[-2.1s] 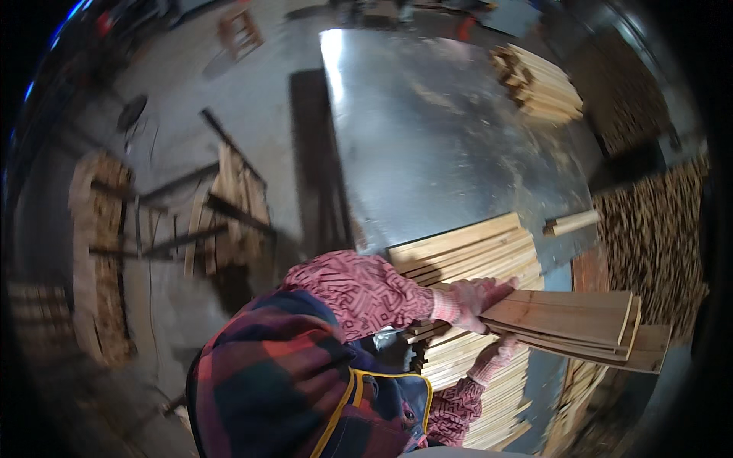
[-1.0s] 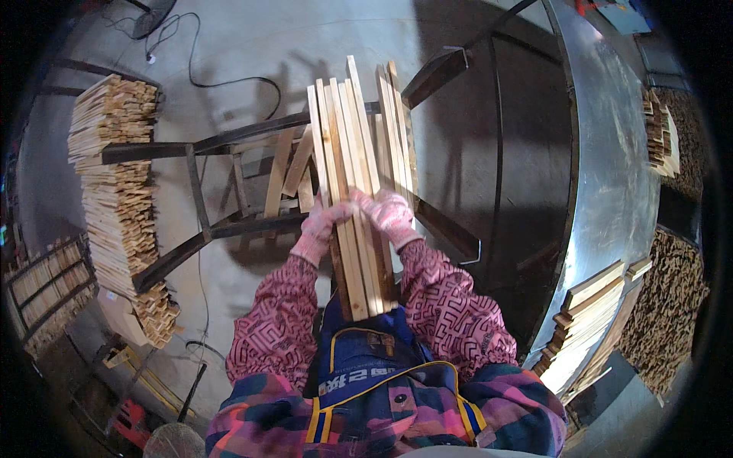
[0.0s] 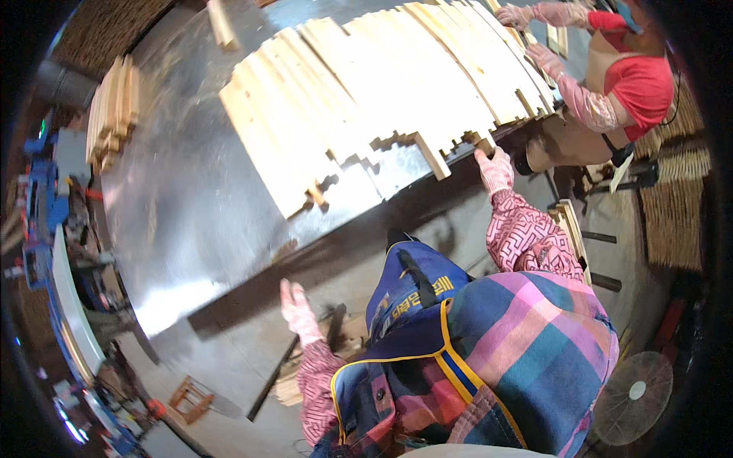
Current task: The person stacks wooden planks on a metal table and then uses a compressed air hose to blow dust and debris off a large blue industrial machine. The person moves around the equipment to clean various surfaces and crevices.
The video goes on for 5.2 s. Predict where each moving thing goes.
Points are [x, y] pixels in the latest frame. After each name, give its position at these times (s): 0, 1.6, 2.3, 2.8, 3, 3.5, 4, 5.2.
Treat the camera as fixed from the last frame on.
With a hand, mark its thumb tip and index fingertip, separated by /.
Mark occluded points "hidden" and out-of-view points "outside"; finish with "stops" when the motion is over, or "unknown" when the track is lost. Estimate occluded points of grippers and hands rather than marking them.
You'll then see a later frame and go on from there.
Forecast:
large stack of wooden planks: [366, 92] [193, 215] [169, 230] [169, 230] [169, 230] [169, 230] [171, 224] [98, 319]
bundle of wooden slats: hidden hidden [221, 183] [214, 183] [184, 186] [179, 203] hidden hidden
left hand: [301, 288]/[290, 284] [160, 262]/[166, 268] [239, 261]/[239, 260] [214, 202]/[207, 204] [170, 204]/[167, 198] [149, 239]/[147, 231] [147, 254]/[153, 247] [96, 328]/[97, 323]
right hand: [478, 153]/[497, 151] [232, 164]/[262, 153] [239, 166]/[251, 150] [223, 183]/[242, 174] [205, 179]/[216, 178] [179, 200]/[198, 182] [193, 198]/[206, 191] [80, 301]/[84, 295]

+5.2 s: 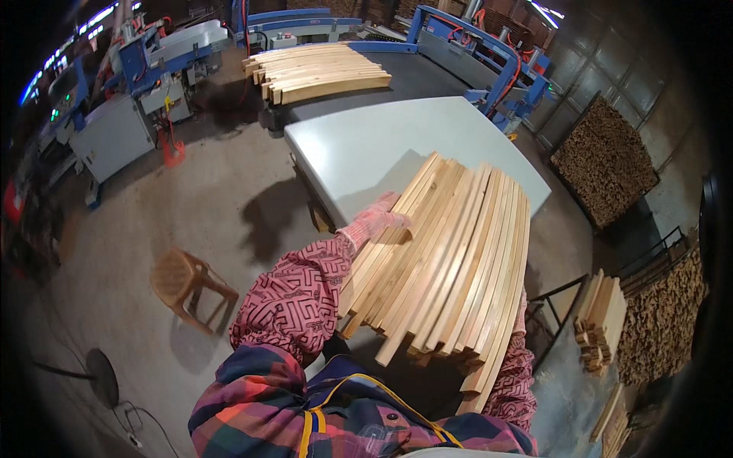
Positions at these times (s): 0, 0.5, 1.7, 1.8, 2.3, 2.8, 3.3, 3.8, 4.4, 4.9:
large stack of wooden planks: [441, 258] [407, 181] [426, 148] stops
few wooden planks: hidden hidden [370, 103] [351, 90] [335, 76] [335, 76] hidden hidden hidden hidden
few wooden planks: hidden hidden hidden hidden [414, 160] [402, 155] [383, 132] [389, 136] [390, 145] [378, 137]
left hand: [407, 218]/[395, 195] [388, 147]/[383, 120] [293, 128]/[321, 120] [284, 117]/[314, 105] [292, 98]/[311, 84] [293, 97]/[309, 86] [292, 91]/[308, 83] [274, 69]/[284, 59] [280, 55]/[282, 47] [285, 48]/[290, 39]
right hand: [520, 275]/[506, 265] [475, 244]/[485, 248] [405, 126]/[435, 128] [378, 109]/[399, 118] [374, 166]/[411, 171] [367, 152]/[409, 164] [359, 119]/[382, 141] [362, 127]/[383, 150] [356, 142]/[371, 163] [363, 173]/[384, 194]

